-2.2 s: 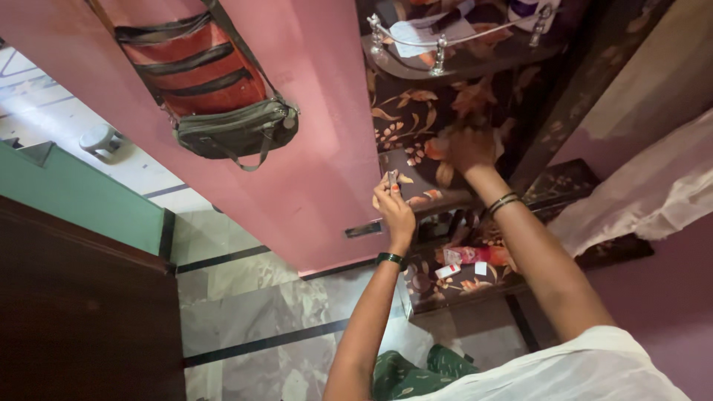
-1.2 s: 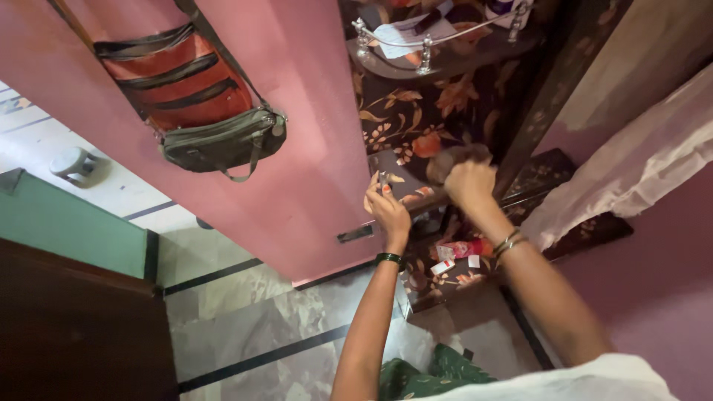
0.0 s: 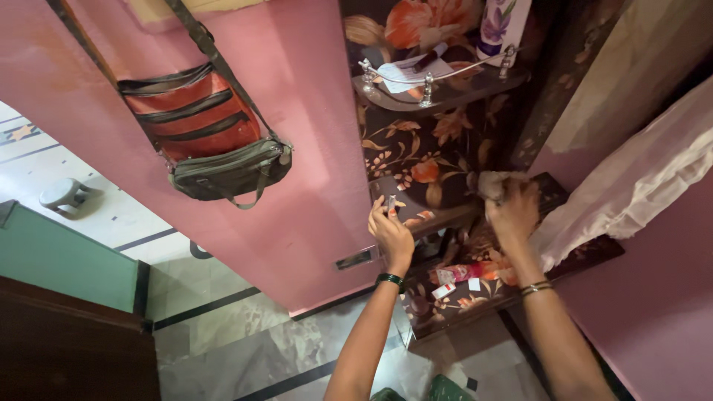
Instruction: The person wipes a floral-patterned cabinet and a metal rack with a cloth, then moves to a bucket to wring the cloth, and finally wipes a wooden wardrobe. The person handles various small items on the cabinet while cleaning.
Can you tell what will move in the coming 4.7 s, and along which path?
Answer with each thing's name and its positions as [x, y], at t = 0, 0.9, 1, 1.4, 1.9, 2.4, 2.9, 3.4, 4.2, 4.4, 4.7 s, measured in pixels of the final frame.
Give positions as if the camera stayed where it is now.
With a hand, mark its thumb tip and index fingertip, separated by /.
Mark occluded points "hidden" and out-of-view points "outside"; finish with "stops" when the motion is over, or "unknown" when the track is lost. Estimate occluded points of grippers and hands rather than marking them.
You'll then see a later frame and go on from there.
off-white cleaning cloth: [498, 185] [444, 171] [422, 179] [414, 228] [490, 276] [493, 304] [513, 324] [502, 304] [399, 194] [414, 193] [414, 193]
small silver nail clipper: [391, 204] [348, 229] [346, 235] [363, 227] [413, 272] hidden hidden hidden hidden hidden hidden
left hand: [393, 209]/[389, 207] [347, 236]/[350, 235] [345, 240]/[348, 242] [362, 233]/[363, 234] [417, 272]/[420, 269] [423, 295]/[420, 297] [418, 291]/[421, 285] [433, 290]/[433, 286] [395, 139]/[385, 108] [398, 127]/[382, 85] [396, 113]/[388, 90]
right hand: [493, 196]/[507, 177] [432, 176]/[436, 161] [410, 194]/[407, 179] [435, 237]/[414, 230] [495, 262]/[492, 254] [494, 301]/[493, 287] [512, 321]/[507, 304] [499, 301]/[496, 286] [414, 198]/[409, 180] [433, 141]/[430, 132] [432, 49]/[417, 38]

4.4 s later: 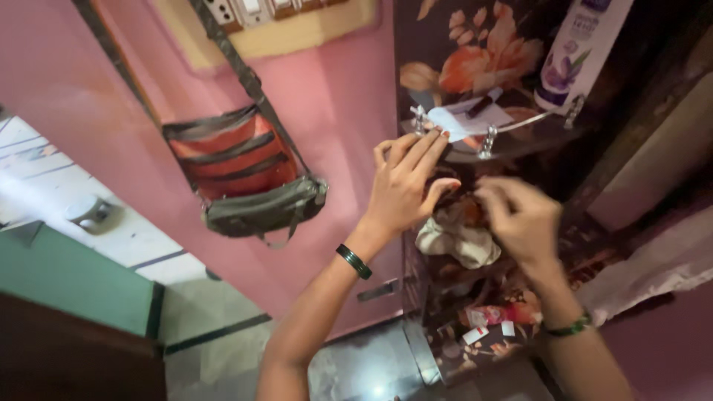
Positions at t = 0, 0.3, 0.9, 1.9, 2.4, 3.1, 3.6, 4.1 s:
white printed paper slip: [466, 119] [466, 119] [466, 130] [467, 244] [505, 270] [542, 340] [535, 302] [532, 304]
small dark cosmetic tube: [481, 105] [479, 112] [563, 147] hidden hidden [548, 345] [532, 323] [541, 316]
left hand: [457, 180]/[443, 137] [455, 165]/[448, 142] [450, 163]/[445, 141] [454, 287]/[437, 269] [481, 280]/[471, 276] [470, 266]/[460, 245] [469, 261]/[456, 240] [468, 260]/[457, 240]
right hand: [489, 192]/[486, 183] [494, 98]/[477, 87] [543, 148]/[556, 141] [494, 243]/[495, 240] [530, 280]/[534, 272] [557, 351]/[552, 337] [524, 319]/[535, 312] [531, 309]/[543, 306]

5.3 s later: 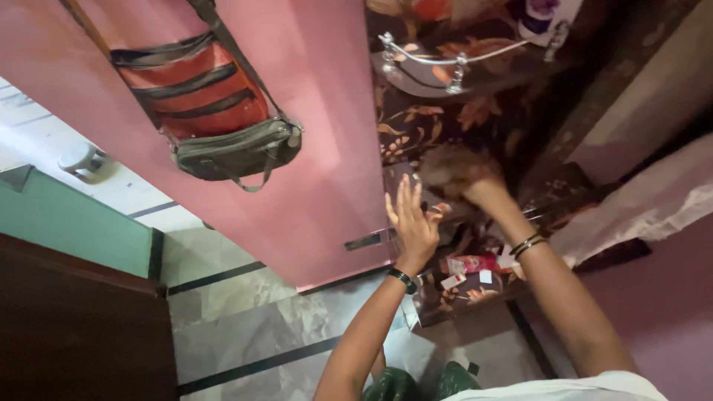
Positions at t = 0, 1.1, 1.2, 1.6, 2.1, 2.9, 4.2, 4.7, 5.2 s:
off-white cleaning cloth: [448, 169] [458, 183] [458, 183] [458, 183] [439, 189] [425, 208] [569, 373] [578, 380] [546, 345]
white lotion bottle with purple cap: [546, 18] outside outside [592, 104] [375, 207] [352, 233] [476, 290] [476, 278] [479, 278]
left hand: [438, 206]/[417, 181] [437, 204]/[439, 194] [433, 202]/[437, 192] [426, 198]/[424, 180] [386, 228]/[374, 213] [369, 247]/[354, 237] [480, 296]/[471, 281] [481, 286]/[471, 269] [479, 284]/[472, 268]
right hand: [459, 175]/[447, 162] outside outside [569, 108]/[586, 68] [436, 208]/[428, 186] [454, 228]/[429, 221] [577, 373]/[579, 360] [588, 385]/[588, 371] [566, 338]/[562, 335]

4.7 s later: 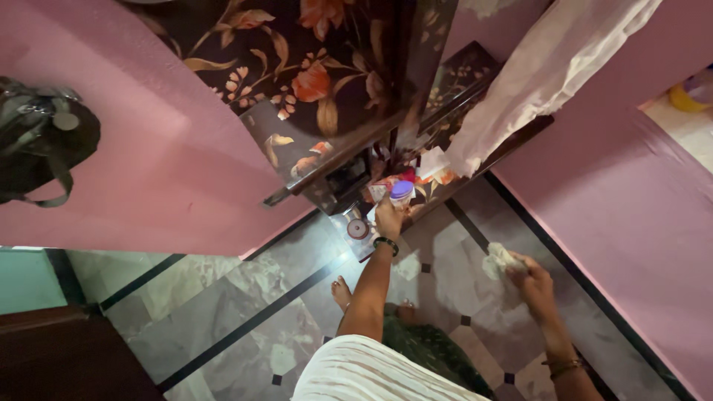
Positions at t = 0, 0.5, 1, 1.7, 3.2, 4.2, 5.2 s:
off-white cleaning cloth: [501, 263] [470, 243] [398, 188] [459, 228] outside outside outside
left hand: [405, 203]/[391, 190] [401, 203]/[391, 188] [410, 201]/[403, 192] [403, 208]/[393, 188] [111, 16]/outside [160, 2]/outside outside
right hand: [509, 267]/[508, 254] [483, 234]/[481, 231] [412, 197]/[396, 187] [473, 223]/[474, 215] outside outside outside

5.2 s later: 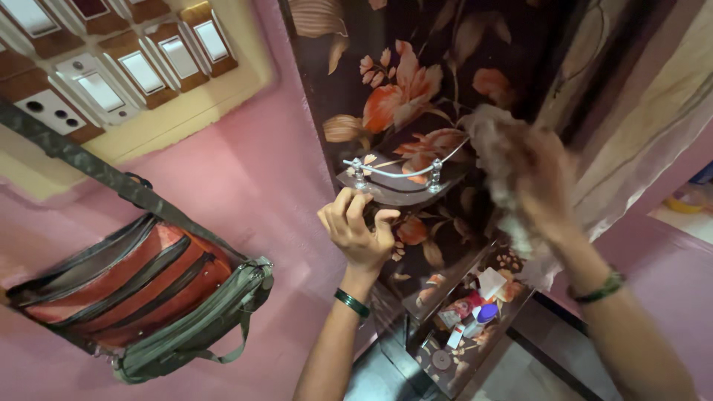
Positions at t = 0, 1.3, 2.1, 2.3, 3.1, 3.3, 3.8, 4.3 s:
off-white cleaning cloth: [499, 173] [492, 222] [418, 243] [423, 241] [361, 241] [376, 269] [374, 261] [404, 312]
left hand: [393, 204]/[366, 194] [388, 205]/[362, 194] [340, 232]/[333, 224] [337, 239]/[335, 233] [311, 262]/[313, 259] [311, 266]/[313, 263] [319, 282]/[320, 277] [386, 291]/[362, 271]
right hand: [516, 153]/[510, 138] [524, 172]/[516, 165] [435, 240]/[404, 211] [432, 243]/[407, 206] [345, 218]/[337, 199] [370, 260]/[353, 246] [343, 207]/[341, 182] [392, 283]/[374, 261]

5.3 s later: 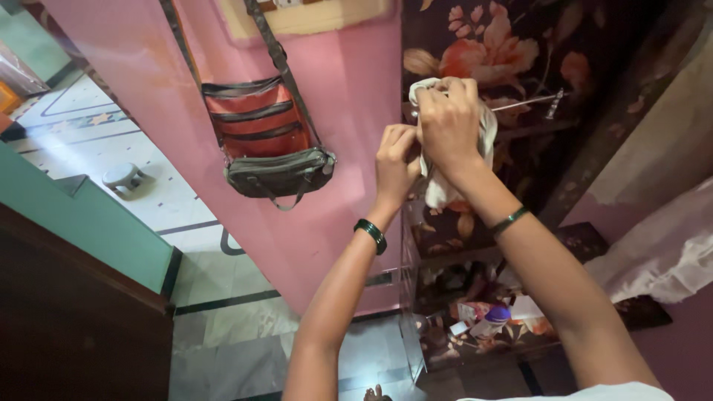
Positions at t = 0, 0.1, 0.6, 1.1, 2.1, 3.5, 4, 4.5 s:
off-white cleaning cloth: [448, 150] [447, 153] [530, 162] [512, 152] [572, 121] [460, 228] [373, 283] [364, 313]
left hand: [415, 150]/[419, 133] [415, 146]/[420, 133] [427, 138]/[429, 131] [438, 139]/[430, 131] [437, 137]/[430, 132] [469, 277]/[454, 234] [359, 287]/[361, 260] [333, 303]/[340, 274]
right hand: [423, 111]/[423, 98] [424, 116]/[424, 102] [521, 126]/[521, 107] [515, 130]/[503, 114] [588, 0]/outside [463, 244]/[471, 226] [395, 287]/[394, 284] [376, 273]/[374, 277]

